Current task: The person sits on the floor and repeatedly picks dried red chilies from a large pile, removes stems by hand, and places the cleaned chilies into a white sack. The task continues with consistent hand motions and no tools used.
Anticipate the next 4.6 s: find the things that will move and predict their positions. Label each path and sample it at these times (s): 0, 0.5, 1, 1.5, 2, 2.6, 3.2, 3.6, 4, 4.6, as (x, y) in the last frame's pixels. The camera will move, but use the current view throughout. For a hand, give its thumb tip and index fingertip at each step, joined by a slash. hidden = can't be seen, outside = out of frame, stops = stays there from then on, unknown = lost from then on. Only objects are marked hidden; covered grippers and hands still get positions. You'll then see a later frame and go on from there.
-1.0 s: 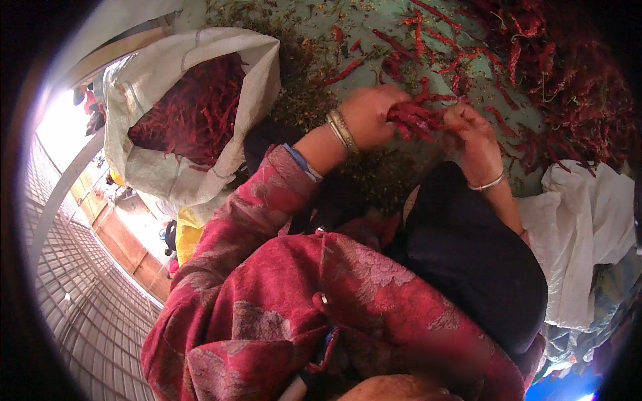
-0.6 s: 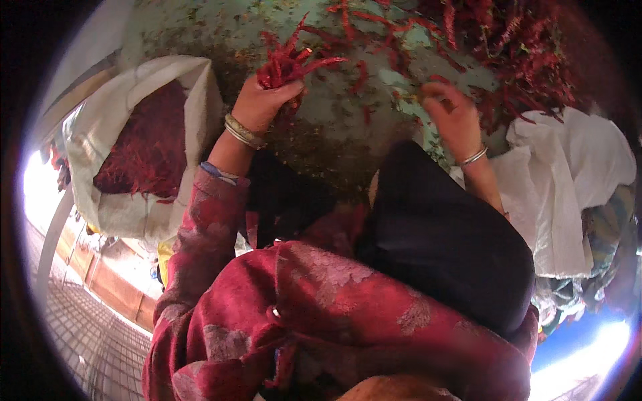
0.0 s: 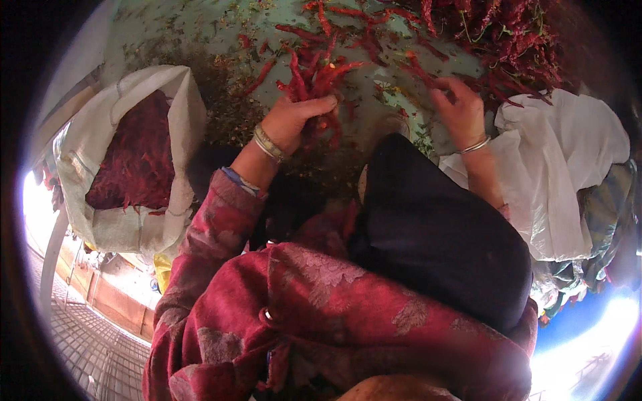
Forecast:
bunch of dried red chilies: (313, 84) (336, 74) (354, 93) (356, 115) (313, 81) (285, 53) (263, 46) (246, 44) stops
tangled clump of red chilies with stems: hidden hidden (489, 96) (489, 96) (496, 97) (450, 73) (346, 47) (361, 40) (369, 29) (369, 29)
left hand: (335, 96)/(335, 95) (363, 90)/(363, 83) (354, 103)/(355, 81) (352, 126)/(359, 109) (327, 100)/(333, 85) (294, 63)/(303, 65) (271, 53)/(282, 52) (256, 49)/(265, 46) stops
right hand: (434, 91)/(436, 83) (378, 99)/(381, 85) (387, 79)/(384, 74) (454, 85)/(450, 83) (501, 114)/(524, 98) (454, 85)/(466, 72) (351, 59)/(360, 26) (378, 48)/(383, 38) (402, 35)/(409, 28) (354, 21)/(340, 10)

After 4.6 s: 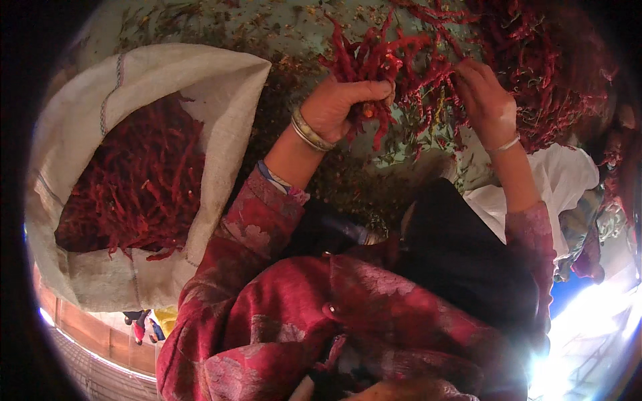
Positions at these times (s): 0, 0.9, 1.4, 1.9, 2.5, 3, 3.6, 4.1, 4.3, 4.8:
bunch of dried red chilies: (366, 68) (377, 81) (415, 123) (363, 112) hidden hidden hidden hidden hidden hidden
red chili with green stem: hidden (447, 116) (438, 146) (441, 246) (455, 169) (473, 153) hidden hidden hidden hidden
left hand: (386, 86)/(391, 78) (396, 100)/(401, 95) (435, 153)/(434, 134) (388, 135)/(385, 135) (266, 107)/(253, 96) (390, 88)/(381, 83) (431, 191)/(419, 177) (411, 179)/(403, 175) (400, 183)/(399, 177) (412, 206)/(397, 196)
right hand: (465, 82)/(461, 68) (451, 124)/(443, 114) (438, 161)/(434, 157) (435, 252)/(431, 249) (445, 182)/(439, 185) (459, 164)/(449, 169) (437, 168)/(432, 161) (447, 166)/(441, 161) (438, 182)/(427, 170) (412, 183)/(404, 172)

